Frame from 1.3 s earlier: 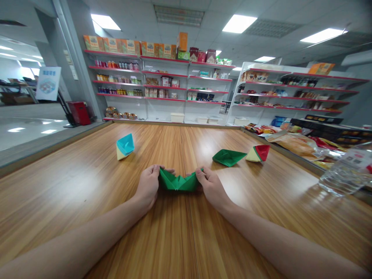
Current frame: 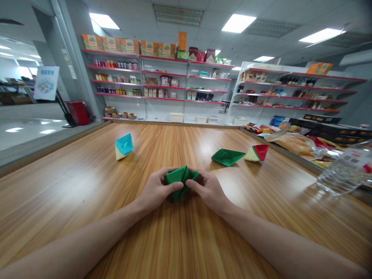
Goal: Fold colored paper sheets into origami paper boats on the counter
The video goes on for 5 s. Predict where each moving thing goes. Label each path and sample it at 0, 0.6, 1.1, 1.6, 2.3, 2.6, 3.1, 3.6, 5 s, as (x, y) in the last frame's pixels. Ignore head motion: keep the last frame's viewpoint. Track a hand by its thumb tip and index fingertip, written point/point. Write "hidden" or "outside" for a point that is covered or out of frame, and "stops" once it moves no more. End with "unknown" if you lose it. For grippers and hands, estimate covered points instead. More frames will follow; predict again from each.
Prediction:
green paper boat: (181, 182) (184, 201) (184, 208) (183, 206) (174, 184) (165, 189) (172, 178) (177, 178) (173, 190)
left hand: (183, 185)/(182, 170) (188, 191)/(186, 193) (188, 184)/(184, 196) (187, 182)/(184, 192) (153, 160)/(157, 164) (149, 158)/(150, 163) (162, 158)/(169, 166) (177, 171)/(180, 174) (182, 175)/(181, 177)
right hand: (187, 181)/(185, 170) (188, 183)/(198, 199) (186, 181)/(195, 197) (187, 178)/(198, 195) (196, 177)/(197, 198) (183, 202)/(200, 213) (181, 195)/(193, 207) (177, 200)/(191, 209) (184, 183)/(185, 188)

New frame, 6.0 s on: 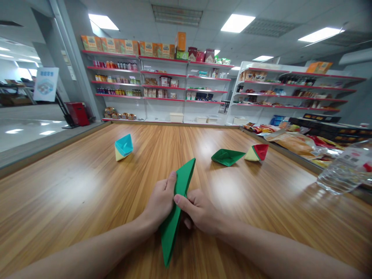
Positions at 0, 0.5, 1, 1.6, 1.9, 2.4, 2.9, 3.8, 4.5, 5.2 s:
green paper boat: (177, 206) (171, 192) (176, 206) (173, 222) (172, 219) (170, 217) (176, 208) (184, 191) (182, 186) (180, 196)
left hand: (180, 173)/(176, 197) (170, 168)/(167, 189) (180, 173)/(173, 194) (184, 177)/(181, 200) (185, 178)/(182, 200) (186, 177)/(182, 198) (179, 173)/(179, 194) (187, 179)/(190, 186) (185, 180)/(187, 183) (178, 174)/(187, 191)
right hand: (175, 199)/(187, 226) (169, 235)/(184, 248) (172, 199)/(185, 220) (175, 206)/(184, 237) (191, 175)/(196, 199) (196, 171)/(200, 194) (179, 192)/(189, 216) (195, 175)/(194, 196) (190, 175)/(192, 190) (183, 185)/(192, 204)

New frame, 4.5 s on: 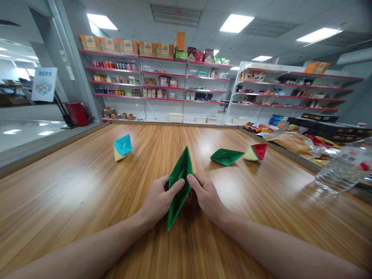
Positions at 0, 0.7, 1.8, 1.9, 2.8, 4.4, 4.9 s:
green paper boat: (180, 186) (179, 196) (177, 219) (176, 219) (173, 204) (173, 177) (173, 177)
green paper boat: (227, 157) (227, 157) (227, 157) (227, 157) (227, 157) (227, 157) (216, 158)
left hand: (184, 180)/(186, 183) (177, 173)/(186, 191) (189, 185)/(180, 204) (189, 185)/(179, 204) (180, 174)/(174, 192) (181, 178)/(180, 186) (180, 181)/(180, 179)
right hand: (189, 174)/(190, 189) (182, 185)/(190, 204) (191, 172)/(191, 184) (191, 171)/(190, 183) (176, 199)/(185, 224) (176, 188)/(183, 207) unknown

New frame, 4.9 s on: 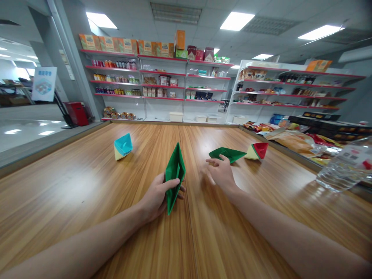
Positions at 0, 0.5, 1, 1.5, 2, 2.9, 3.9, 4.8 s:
green paper boat: (174, 176) (175, 174) (174, 174) (177, 178) (177, 181) (178, 188) (185, 197) (174, 204)
green paper boat: (218, 157) (209, 158) (204, 174) (198, 181) (196, 185) (191, 193) (195, 192) (184, 193)
left hand: (181, 180)/(182, 178) (173, 171)/(177, 172) (177, 170)/(177, 165) (184, 178)/(178, 173) (183, 176)/(184, 173) (181, 174)/(184, 163) (199, 207)/(189, 165) (184, 185)/(183, 190)

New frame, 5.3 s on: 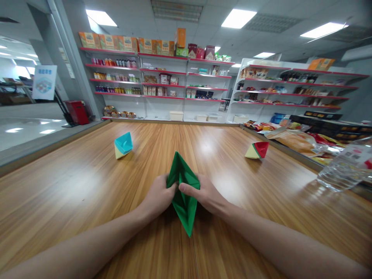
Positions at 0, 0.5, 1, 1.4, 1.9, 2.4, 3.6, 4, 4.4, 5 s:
green paper boat: (176, 201) (175, 203) (181, 201) (186, 194) (191, 205) (185, 215) (183, 214) (180, 211) (179, 205) (174, 178)
green paper boat: (183, 193) (183, 194) (174, 192) (177, 188) (181, 204) (174, 215) hidden hidden (170, 205) (173, 169)
left hand: (182, 184)/(184, 186) (183, 185)/(183, 188) (185, 181)/(184, 179) (174, 167)/(187, 172) (179, 172)/(191, 177) (179, 170)/(182, 181) (177, 166)/(175, 178) (176, 166)/(174, 178) (168, 160)/(172, 167) (160, 157)/(161, 162)
right hand: (180, 187)/(181, 186) (181, 188)/(183, 186) (182, 186)/(180, 184) (187, 179)/(182, 180) (178, 197)/(177, 190) (172, 221)/(168, 209) (172, 221)/(169, 222) (170, 224)/(173, 226) (172, 213)/(168, 210) (198, 165)/(192, 165)

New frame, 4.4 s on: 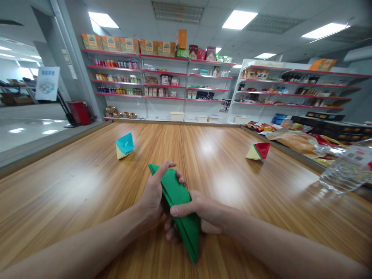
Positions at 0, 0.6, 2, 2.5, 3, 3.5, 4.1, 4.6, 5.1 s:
green paper boat: (180, 205) (174, 178) (222, 163) (227, 163) stops
green paper boat: (171, 205) (174, 170) (222, 156) (227, 157) stops
stack of yellow and blue paper boats: (121, 153) (121, 153) (121, 153) (138, 152) (194, 182) (181, 199) (181, 198) (145, 160) (106, 156)
blue paper boat: (126, 143) (126, 143) (126, 143) (144, 145) (199, 176) (194, 198) (194, 196) (197, 188) (195, 190)
left hand: (169, 160)/(173, 167) (161, 157)/(162, 162) (139, 152)/(132, 140) (144, 161)/(141, 159) (186, 178)/(183, 166) (190, 190)/(188, 180) (187, 189)/(188, 178) (143, 151)/(132, 145) (116, 145)/(97, 136)
right hand: (173, 213)/(168, 210) (199, 165)/(193, 165) (201, 171)/(210, 168) (194, 178)/(192, 172) (194, 171)/(195, 181) (184, 186)/(191, 199) (191, 177)/(196, 192) (200, 169)/(206, 185) (196, 171)/(203, 186)

